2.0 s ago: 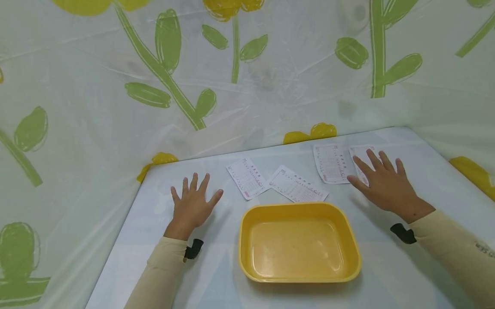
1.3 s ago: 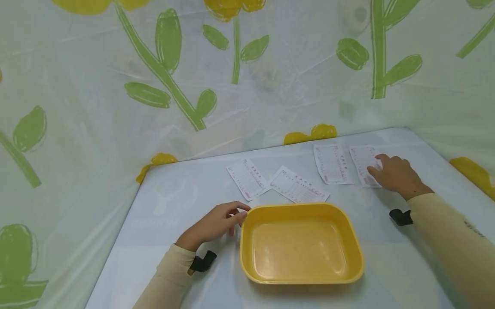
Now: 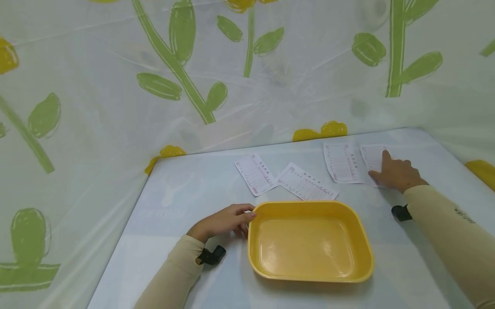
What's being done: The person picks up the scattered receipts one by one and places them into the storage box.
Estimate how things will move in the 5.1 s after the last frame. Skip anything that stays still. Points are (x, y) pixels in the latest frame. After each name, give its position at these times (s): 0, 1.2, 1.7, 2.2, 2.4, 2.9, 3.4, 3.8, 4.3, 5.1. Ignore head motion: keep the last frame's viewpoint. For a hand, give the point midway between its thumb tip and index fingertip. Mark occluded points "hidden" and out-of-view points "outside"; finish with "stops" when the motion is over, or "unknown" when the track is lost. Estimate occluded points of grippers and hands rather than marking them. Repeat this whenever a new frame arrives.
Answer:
white paper receipt: (377, 163) (378, 160) (379, 165) (384, 163) (383, 164) (374, 167) (360, 169) (347, 175) (334, 194) (311, 229)
right hand: (380, 166) (385, 163) (395, 159) (407, 158) (406, 157) (395, 155) (380, 154) (364, 160) (343, 175) (311, 209)

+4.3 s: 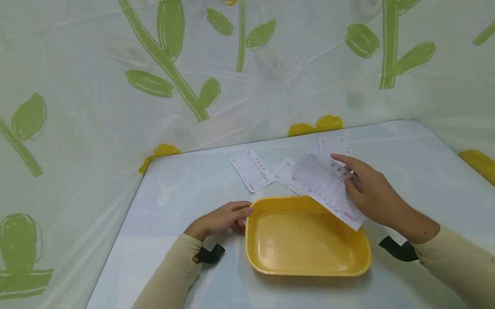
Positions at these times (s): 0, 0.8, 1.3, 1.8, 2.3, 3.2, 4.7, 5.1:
white paper receipt: (330, 189) (308, 225) (307, 241) (305, 245) stops
right hand: (339, 169) (308, 205) (300, 223) (298, 234) (299, 239) (321, 183) (338, 160) (339, 160)

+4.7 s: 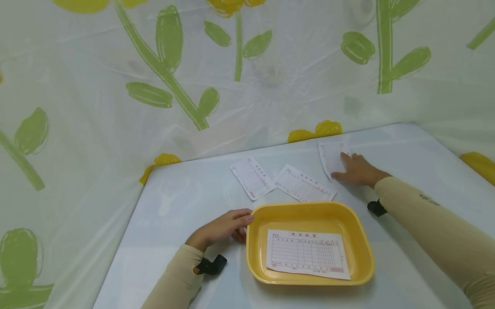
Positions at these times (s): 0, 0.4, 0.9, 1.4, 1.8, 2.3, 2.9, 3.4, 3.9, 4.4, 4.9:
white paper receipt: (335, 160) (332, 160) (331, 158) (327, 157) (324, 154) (327, 155) (330, 152) (325, 157) (319, 173) (304, 199) (301, 226)
right hand: (338, 165) (339, 164) (337, 164) (336, 162) (335, 155) (344, 150) (350, 148) (347, 153) (338, 166) (322, 188) (312, 210)

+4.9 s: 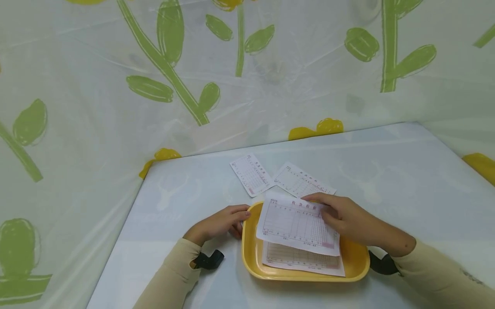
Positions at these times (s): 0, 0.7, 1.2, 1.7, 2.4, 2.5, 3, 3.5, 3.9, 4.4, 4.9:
white paper receipt: (299, 224) (299, 239) (301, 242) stops
white paper receipt: (303, 182) (303, 182) (303, 182) (303, 182) (303, 182) (303, 182) (303, 182) (295, 181) (294, 181) (293, 181) (291, 183)
right hand: (310, 208) (304, 221) (306, 228) (304, 231) (324, 190) (325, 183) (311, 175) (301, 182) stops

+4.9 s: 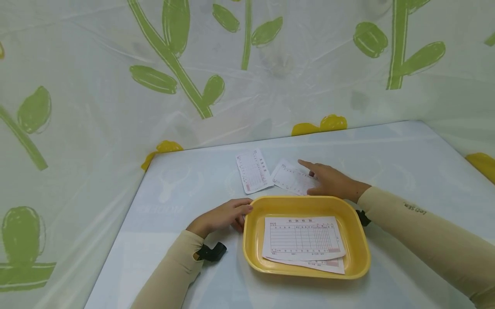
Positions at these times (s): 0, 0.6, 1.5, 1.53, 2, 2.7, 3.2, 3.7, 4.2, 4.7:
white paper receipt: (296, 179) (298, 179) (307, 173) (307, 173) (311, 168) (316, 167) (317, 180) (311, 202) (302, 221) (302, 227)
right hand: (301, 178) (309, 175) (321, 167) (321, 166) (328, 160) (338, 159) (338, 170) (324, 191) (311, 207) (307, 213)

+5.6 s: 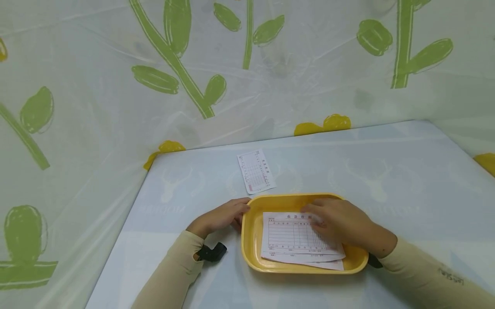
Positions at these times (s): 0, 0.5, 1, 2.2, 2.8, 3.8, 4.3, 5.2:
white paper receipt: (256, 171) (256, 171) (256, 171) (256, 171) (254, 172) (252, 173) (250, 173) (269, 158)
right hand: (306, 222) (304, 220) (316, 179) (271, 161) (260, 166) (256, 172) (254, 175) (274, 145)

